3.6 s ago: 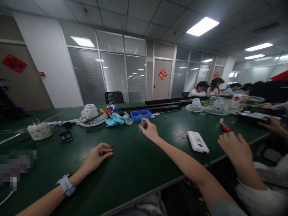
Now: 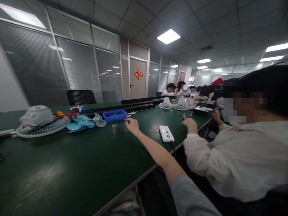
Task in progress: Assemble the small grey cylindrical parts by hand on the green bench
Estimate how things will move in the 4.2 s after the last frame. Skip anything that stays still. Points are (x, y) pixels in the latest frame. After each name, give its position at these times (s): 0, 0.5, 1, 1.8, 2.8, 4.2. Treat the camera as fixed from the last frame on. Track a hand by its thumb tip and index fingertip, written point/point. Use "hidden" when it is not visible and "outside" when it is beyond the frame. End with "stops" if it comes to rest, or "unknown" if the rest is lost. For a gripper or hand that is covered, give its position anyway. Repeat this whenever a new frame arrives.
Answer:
grey metal cylinder: (115, 128) (115, 128) (115, 128) (114, 127) (85, 157) (107, 131)
right hand: (126, 122)/(124, 120) (126, 122)/(124, 121) (112, 131)/(111, 125) (111, 129)/(114, 124) (76, 168)/(75, 147) (102, 134)/(105, 127)

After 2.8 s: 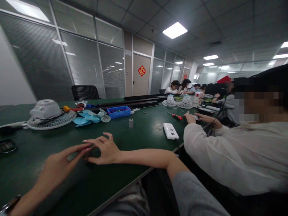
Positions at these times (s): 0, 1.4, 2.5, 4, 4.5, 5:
grey metal cylinder: (94, 151) (114, 126) (117, 128) stops
small dark screw: hidden hidden (83, 164) (116, 123) (116, 123) hidden
left hand: (86, 152)/(87, 147) (83, 161)/(80, 154) (69, 149)/(68, 152) (73, 151)/(71, 151) unknown
right hand: (85, 162)/(84, 140) (109, 130)/(112, 123) (86, 166)/(83, 165) (117, 123)/(115, 122) (117, 123)/(116, 122) (116, 127)/(117, 122)

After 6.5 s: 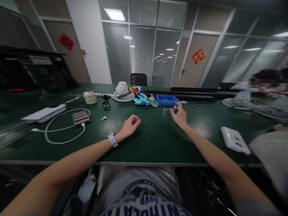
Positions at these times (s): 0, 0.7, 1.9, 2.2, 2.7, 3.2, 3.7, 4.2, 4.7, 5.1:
grey metal cylinder: (175, 110) (154, 122) (177, 113) stops
small dark screw: hidden hidden (139, 124) (139, 124) (160, 114) (178, 106) (177, 107) (177, 108) (176, 108) hidden
left hand: (140, 121)/(138, 121) (156, 118)/(155, 114) (133, 114)/(132, 109) (129, 114)/(123, 105) (129, 115)/(123, 107) (129, 115)/(125, 108) (130, 115)/(127, 109) (130, 116)/(130, 113) (131, 117)/(131, 114) (131, 117)/(132, 115)
right hand: (168, 110)/(172, 103) (149, 125)/(152, 113) (174, 115)/(177, 109) (149, 122)/(147, 114) (142, 128)/(140, 122) (180, 107)/(179, 105) (178, 109)/(178, 107) (178, 109)/(177, 107) (177, 110)/(177, 108) (175, 111)/(177, 109)

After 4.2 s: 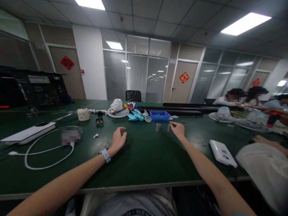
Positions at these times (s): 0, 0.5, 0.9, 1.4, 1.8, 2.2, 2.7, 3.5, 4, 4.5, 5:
grey metal cylinder: (158, 127) (158, 127) (158, 127) (158, 127) (158, 127) (146, 137) (140, 140) (157, 127) (161, 126) stops
small dark screw: hidden hidden hidden hidden hidden hidden hidden hidden (133, 142) (133, 142) (163, 121)
left hand: (125, 132)/(125, 129) (125, 133)/(126, 131) (126, 134)/(127, 131) (126, 134)/(127, 133) (128, 133)/(130, 132) (135, 136)/(136, 132) (141, 136)/(141, 129) (133, 136)/(133, 136) (128, 134)/(130, 139) stops
right hand: (171, 124)/(170, 122) (170, 125)/(170, 123) (168, 126)/(170, 124) (168, 127)/(169, 121) (156, 127)/(160, 126) (145, 137)/(147, 135) (138, 144)/(139, 138) (153, 129)/(157, 131) (158, 126)/(163, 122) (135, 145)/(133, 142) (164, 120)/(163, 120)

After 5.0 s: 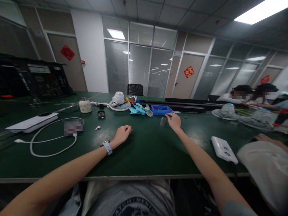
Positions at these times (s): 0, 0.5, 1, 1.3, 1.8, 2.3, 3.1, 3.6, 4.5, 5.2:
grey metal cylinder: (171, 121) (171, 121) (171, 121) (173, 120) (143, 131) (144, 134) (170, 117) (171, 121) stops
small dark screw: hidden hidden hidden hidden hidden hidden hidden (134, 135) (142, 130) (172, 117)
left hand: (131, 126)/(132, 133) (132, 126)/(131, 133) (132, 127)/(131, 134) (132, 127)/(134, 130) (140, 132)/(140, 124) (144, 130)/(142, 123) (135, 130)/(132, 125) (127, 124)/(126, 121) (128, 125)/(126, 123) (129, 125)/(127, 123)
right hand: (167, 115)/(165, 115) (165, 117)/(164, 117) (169, 119)/(172, 114) (171, 121)/(173, 117) (142, 136)/(141, 124) (141, 138)/(141, 125) (165, 118)/(170, 109) (169, 120)/(172, 112) (144, 129)/(143, 128) (173, 117)/(172, 117)

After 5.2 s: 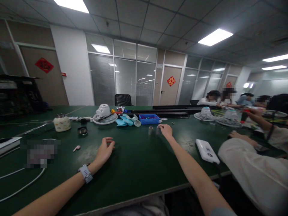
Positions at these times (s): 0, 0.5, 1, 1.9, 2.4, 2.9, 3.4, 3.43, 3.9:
grey metal cylinder: (151, 130) (151, 130) (151, 130) (148, 131) (127, 147) (125, 149) (143, 132) (147, 129) (148, 131)
small dark screw: hidden hidden hidden hidden hidden (121, 137) (122, 152) (121, 152) (118, 152)
left hand: (114, 141)/(112, 138) (115, 141)/(112, 139) (115, 141)/(113, 139) (119, 142)/(117, 138) (126, 146)/(128, 143) (119, 139)/(116, 140) (123, 151)/(121, 148) (123, 152)/(122, 148) (119, 143)/(119, 142)
right hand: (160, 125)/(159, 126) (159, 126)/(158, 126) (149, 128)/(152, 125) (146, 132)/(149, 124) (123, 155)/(124, 137) (123, 155)/(124, 137) (140, 134)/(141, 126) (143, 132)/(143, 125) (144, 133)/(144, 126)

